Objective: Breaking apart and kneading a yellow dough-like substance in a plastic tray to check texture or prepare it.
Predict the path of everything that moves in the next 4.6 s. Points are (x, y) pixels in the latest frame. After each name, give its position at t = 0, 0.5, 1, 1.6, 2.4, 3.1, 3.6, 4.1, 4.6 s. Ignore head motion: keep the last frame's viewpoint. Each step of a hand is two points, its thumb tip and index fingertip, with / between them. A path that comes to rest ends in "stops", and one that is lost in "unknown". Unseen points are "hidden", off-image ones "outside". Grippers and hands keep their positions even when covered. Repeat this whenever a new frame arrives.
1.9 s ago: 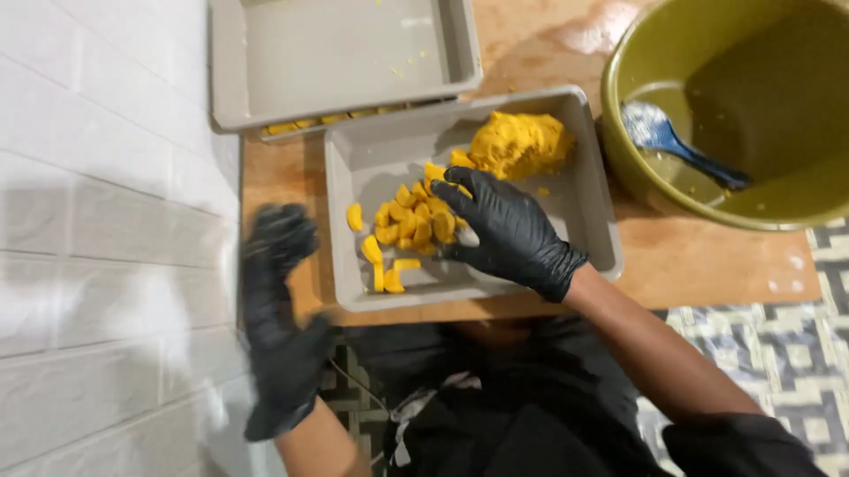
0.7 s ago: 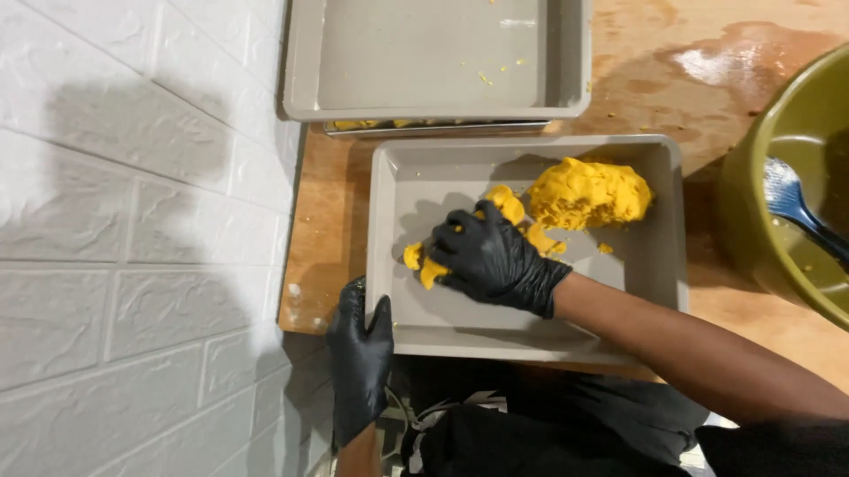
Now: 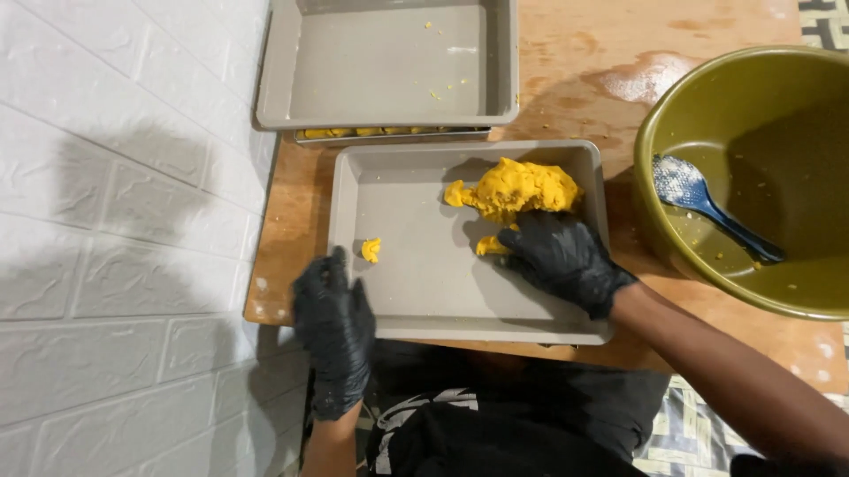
large yellow dough lump: (527, 188) (527, 188) (527, 188) (527, 188) (527, 188) (542, 188) (549, 221) (556, 228) (556, 228)
pile of yellow dough pieces: (520, 242) (534, 246) (546, 251) (545, 280) (549, 240) (570, 289) stops
small metal crescent cutter: hidden hidden hidden (503, 319) (570, 348) (458, 280) (492, 344) (286, 171) hidden
left hand: (353, 282)/(335, 256) (468, 228)/(450, 170) (538, 301)/(526, 228) (513, 350)/(511, 299) (565, 349)/(582, 341) (479, 297)/(458, 285) (511, 363)/(494, 346) (289, 173)/(286, 153) (329, 160)/(321, 149)
right hand: (506, 252)/(507, 230) (541, 276)/(517, 230) (565, 284)/(553, 235) (550, 320)/(543, 249) (550, 259)/(541, 243) (514, 248)/(498, 184) (552, 242)/(518, 224) (464, 174)/(459, 156) (459, 137)/(461, 139)

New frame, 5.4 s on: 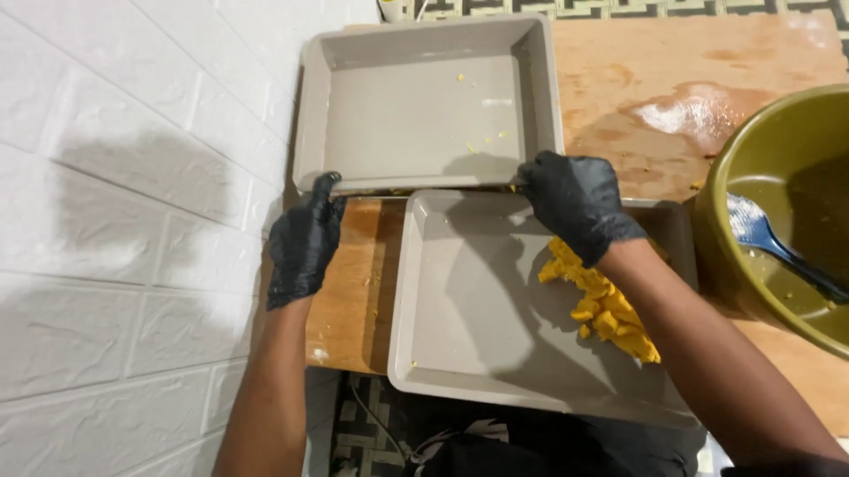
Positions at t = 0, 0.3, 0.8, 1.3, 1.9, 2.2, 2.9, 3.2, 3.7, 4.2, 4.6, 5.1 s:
gray plastic tray: (547, 302) (547, 302) (547, 302) (547, 302) (547, 302) (547, 302) (548, 279) stops
small metal crescent cutter: hidden hidden hidden hidden hidden hidden (413, 288) (426, 251) (447, 206) (482, 231) (511, 251) (544, 289)
left hand: (342, 203)/(333, 169) (338, 222)/(326, 180) (310, 318)/(318, 313) (342, 367)/(337, 354) unknown
right hand: (523, 190)/(532, 180) (542, 220)/(531, 180) (766, 346)/(767, 336) outside outside (793, 389)/(816, 383) (633, 316)/(643, 257) (630, 312)/(656, 265) (646, 326)/(664, 282) (637, 328)/(687, 296) (647, 316)/(666, 297) (665, 306)/(672, 284)

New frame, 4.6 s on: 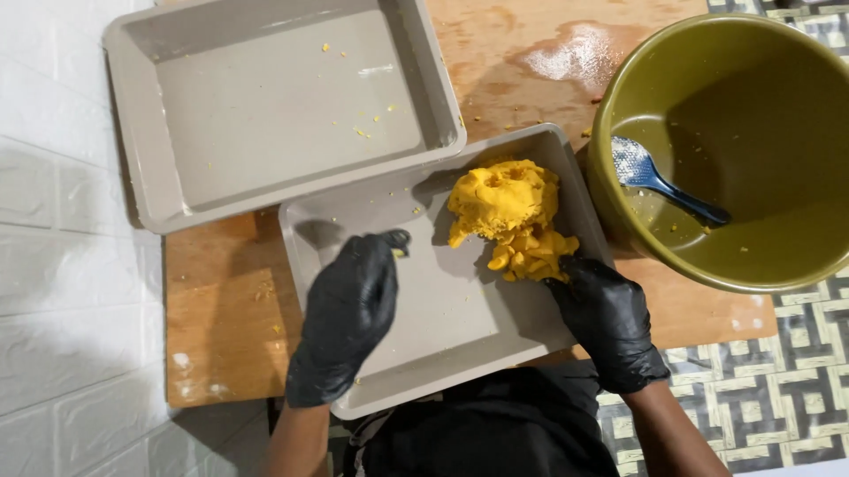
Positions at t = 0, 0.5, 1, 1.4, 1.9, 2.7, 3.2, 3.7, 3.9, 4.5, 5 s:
small metal crescent cutter: (399, 249) (443, 278) (453, 284) (459, 294) (443, 290) (422, 241) (425, 281) (423, 284) (427, 281) (421, 282) (427, 276)
small yellow dough piece: hidden (572, 274) (495, 298) hidden hidden (491, 267) (473, 272) (475, 285) (482, 279) (470, 273) (438, 281)
left hand: (391, 253)/(395, 232) (441, 286)/(440, 262) (446, 294)/(446, 289) (448, 311)/(456, 309) (415, 306)/(436, 283) (425, 303)/(420, 241) (412, 286)/(403, 275) (419, 280)/(424, 299) (420, 278)/(417, 288) (419, 298)/(430, 264) (442, 302)/(428, 267)
right hand: (549, 278)/(563, 258) (557, 279)/(561, 255) (458, 322)/(466, 283) (473, 296)/(463, 286) (557, 241)/(549, 227) (491, 259)/(486, 266) (469, 286)/(462, 269) (463, 299)/(459, 260) (475, 293)/(467, 258) (463, 286)/(458, 265) (436, 290)/(426, 263)

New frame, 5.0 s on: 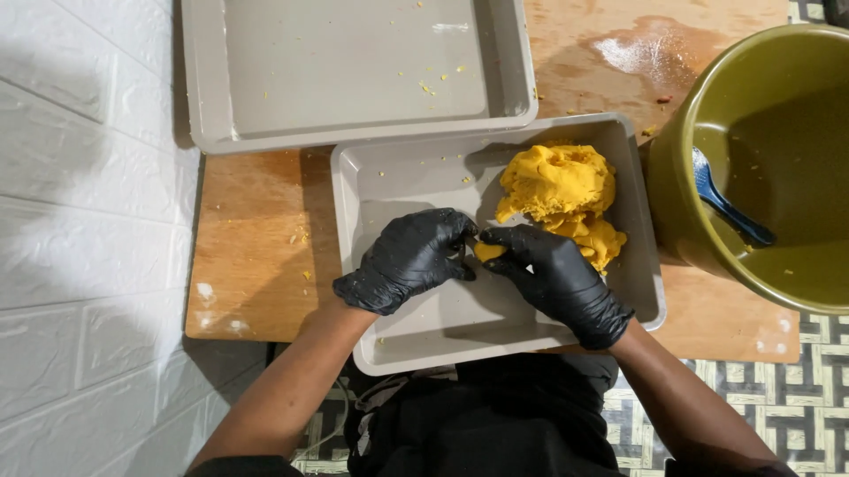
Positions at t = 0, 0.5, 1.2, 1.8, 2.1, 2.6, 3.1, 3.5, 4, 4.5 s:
small yellow dough piece: (488, 250) (475, 251) (478, 253) (472, 255) (476, 256) (479, 255) (484, 251) (483, 257) (468, 261) (482, 257)
left hand: (481, 275)/(471, 237) (473, 264)/(466, 232) (469, 274)/(462, 248) (473, 272)/(464, 252) (478, 275)/(468, 248) (477, 265)/(478, 245) (463, 270)/(470, 256) (471, 265)/(469, 258) (468, 263)/(461, 250) (470, 279)/(468, 251)
right hand: (484, 259)/(479, 230) (494, 263)/(489, 248) (485, 260)/(482, 234) (478, 258)/(482, 252) (492, 263)/(487, 251) (504, 267)/(499, 254) (502, 269)/(500, 263) (497, 269)/(502, 262) (485, 266)/(491, 259) (502, 271)/(504, 259)

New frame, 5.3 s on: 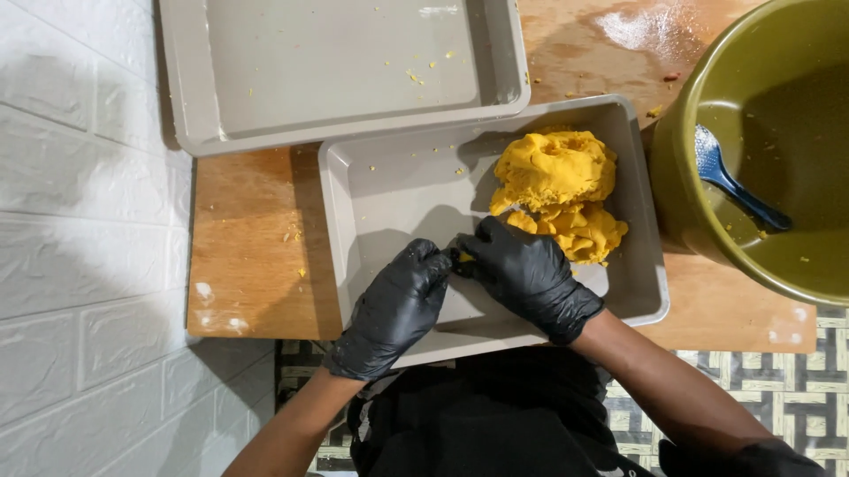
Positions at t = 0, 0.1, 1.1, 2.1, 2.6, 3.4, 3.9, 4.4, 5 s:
left hand: (450, 274)/(455, 264) (450, 273)/(453, 266) (478, 303)/(459, 259) (470, 269)/(467, 238) (470, 268)/(471, 242) (471, 268)/(474, 240) (474, 264)/(474, 239) (471, 264)/(468, 225) (476, 267)/(472, 231)
right hand: (455, 269)/(461, 240) (459, 261)/(465, 244) (480, 253)/(476, 246) (490, 261)/(489, 255) (499, 269)/(488, 258) (479, 263)/(484, 237) (498, 267)/(493, 254) (493, 262)/(496, 239) (498, 268)/(496, 256)

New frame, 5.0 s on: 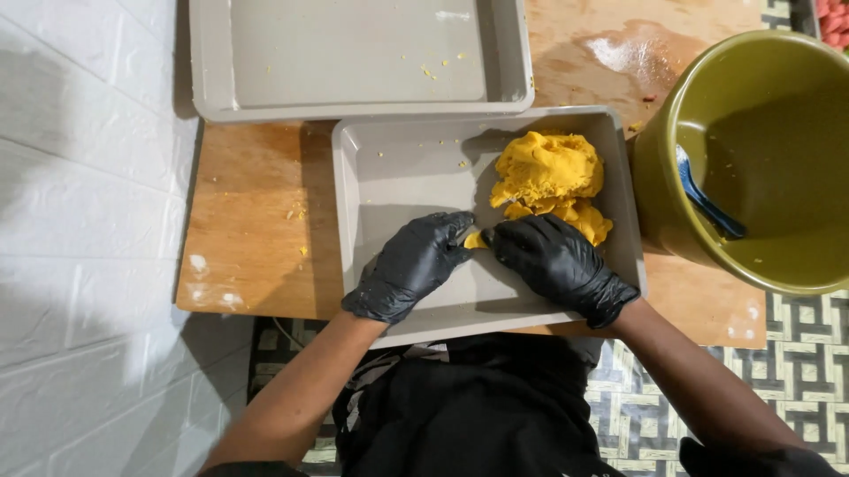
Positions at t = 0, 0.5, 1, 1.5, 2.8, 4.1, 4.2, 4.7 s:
small metal crescent cutter: (474, 240) (471, 234) (468, 233) (480, 238) (486, 234) (488, 228) (489, 227) (487, 234)

